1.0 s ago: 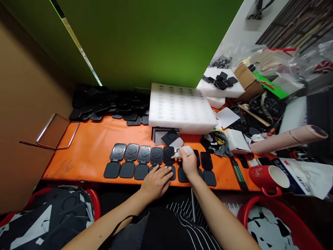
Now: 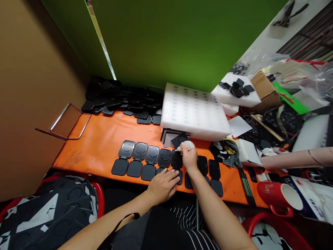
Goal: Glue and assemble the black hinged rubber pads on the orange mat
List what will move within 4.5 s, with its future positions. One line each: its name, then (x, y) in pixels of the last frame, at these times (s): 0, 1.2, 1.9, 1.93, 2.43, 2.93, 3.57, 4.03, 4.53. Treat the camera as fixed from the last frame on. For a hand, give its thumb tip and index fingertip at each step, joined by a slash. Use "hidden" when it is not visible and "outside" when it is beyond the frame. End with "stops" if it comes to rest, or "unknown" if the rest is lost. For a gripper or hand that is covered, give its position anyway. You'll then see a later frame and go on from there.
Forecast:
white glue bottle: (186, 146) (174, 143) (162, 141) (161, 141) (160, 139) (149, 142) (142, 139) (137, 138) (135, 133)
left hand: (177, 185)/(181, 179) (177, 186)/(181, 180) (155, 174)/(159, 171) (155, 175)/(159, 171) (155, 174)/(159, 172) (141, 167)/(145, 165) (142, 167)/(144, 166) (127, 163)/(131, 161) (126, 162)/(129, 161)
right hand: (183, 143)/(183, 145) (170, 140)/(171, 143) (157, 139)/(159, 142) (156, 138)/(158, 142) (155, 136)/(158, 139) (145, 141)/(147, 145) unknown

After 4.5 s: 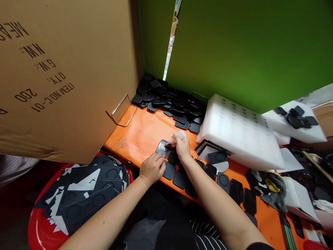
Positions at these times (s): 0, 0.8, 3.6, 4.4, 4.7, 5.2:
white glue bottle: (178, 136) (201, 148) hidden hidden (255, 174) (255, 174)
white slotted foam tray: (239, 131) (239, 131) (209, 108) (236, 126) (238, 126) (238, 127)
left hand: (164, 162)/(166, 162) (165, 161)/(167, 160) (196, 135)/(197, 123) (210, 128)/(204, 120) (227, 132)/(227, 130) (230, 138)/(229, 140)
right hand: (174, 133)/(174, 137) (203, 143)/(198, 146) (319, 144)/(274, 131) (274, 151)/(273, 151) (257, 146)/(249, 146) (267, 149)/(258, 146)

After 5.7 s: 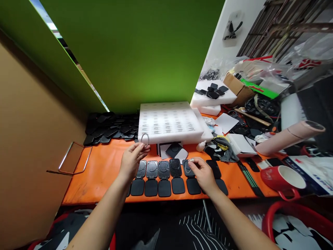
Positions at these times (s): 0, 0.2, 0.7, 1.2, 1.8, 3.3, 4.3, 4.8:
thin metal ring: (189, 165) (184, 163) (174, 164) stops
thin metal ring: (145, 140) (146, 154) (161, 169) (163, 168) stops
left hand: (144, 143)/(144, 144) (146, 158)/(141, 152) (158, 165)/(160, 163) (161, 165)/(163, 162) (160, 165)/(161, 162) (165, 170)/(163, 171) (164, 171)/(162, 172) (160, 175)/(161, 173)
right hand: (189, 162)/(188, 163) (186, 162)/(184, 155) (174, 158)/(171, 157) (175, 159)/(172, 157) (175, 163)/(172, 163) (176, 174)/(173, 173) stops

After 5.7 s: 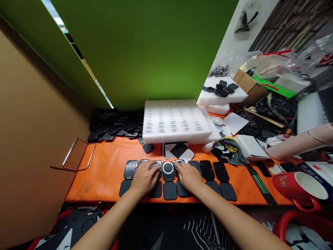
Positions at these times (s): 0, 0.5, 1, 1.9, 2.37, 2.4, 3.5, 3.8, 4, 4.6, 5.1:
thin metal ring: hidden hidden (155, 130) (146, 179) (142, 174) (142, 174) (142, 166) stops
left hand: (158, 172)/(161, 168) (160, 133)/(161, 133) (151, 128)/(153, 128) (143, 177)/(144, 177) (139, 172)/(141, 172) (138, 172)/(142, 172) (141, 181)/(143, 176) (141, 181)/(144, 177) (141, 180)/(144, 172) (123, 180)/(127, 175) (125, 180)/(129, 177)
right hand: (179, 171)/(174, 164) (177, 128)/(175, 129) (176, 130)/(174, 131) (155, 161)/(154, 163) (148, 172)/(144, 173) (147, 174)/(144, 176) (144, 162)/(142, 162) (144, 162)/(143, 162) (144, 162)/(141, 160) (148, 132)/(150, 133) (132, 150)/(133, 152)

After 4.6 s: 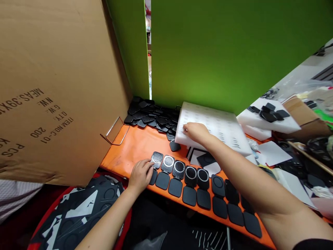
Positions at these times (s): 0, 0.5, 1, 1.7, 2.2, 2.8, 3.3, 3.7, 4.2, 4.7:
thin metal ring: hidden (170, 146) (156, 157) stops
thin metal ring: hidden hidden hidden hidden (213, 146) (235, 188) stops
thin metal ring: hidden hidden hidden hidden hidden hidden hidden hidden (281, 193) (261, 198)
left hand: (151, 167)/(154, 164) (153, 168)/(156, 167) (154, 168)/(156, 168) (155, 168)/(158, 164) (157, 169)/(158, 163) (241, 231)/(240, 207) (246, 227)/(240, 203) (244, 226)/(240, 205) (257, 238)/(253, 211) (257, 233)/(252, 210)
right hand: (184, 132)/(184, 133) (170, 144)/(169, 145) (157, 152)/(155, 153) (185, 133)/(182, 134) (218, 142)/(215, 144) (239, 183)/(235, 184) (243, 171)/(237, 168) (238, 147)/(235, 147) (263, 190)/(258, 187) (252, 190)/(246, 189)

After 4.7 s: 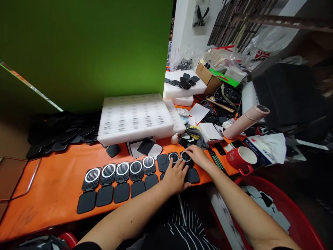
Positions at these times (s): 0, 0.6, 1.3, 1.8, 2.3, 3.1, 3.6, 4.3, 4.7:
black cover pad with embossed circle: (146, 147) (146, 147) (150, 153) (152, 160) (152, 163) (189, 163) (180, 158) (176, 159) (176, 159)
white backing paper: (155, 151) (155, 151) (152, 164) (155, 177) (153, 181) hidden hidden hidden hidden
left hand: (192, 183)/(189, 167) (193, 180)/(189, 163) (142, 167)/(140, 163) (146, 174)/(146, 168) (146, 177)/(145, 179) (157, 213)/(171, 202) (182, 193)/(183, 177) stops
right hand: (187, 151)/(184, 152) (190, 153)/(186, 153) (153, 155)/(153, 157) (159, 169)/(160, 170) (159, 172)/(161, 167) (194, 172)/(191, 164) (179, 160)/(181, 159) (178, 159)/(179, 159) (178, 160)/(179, 160)

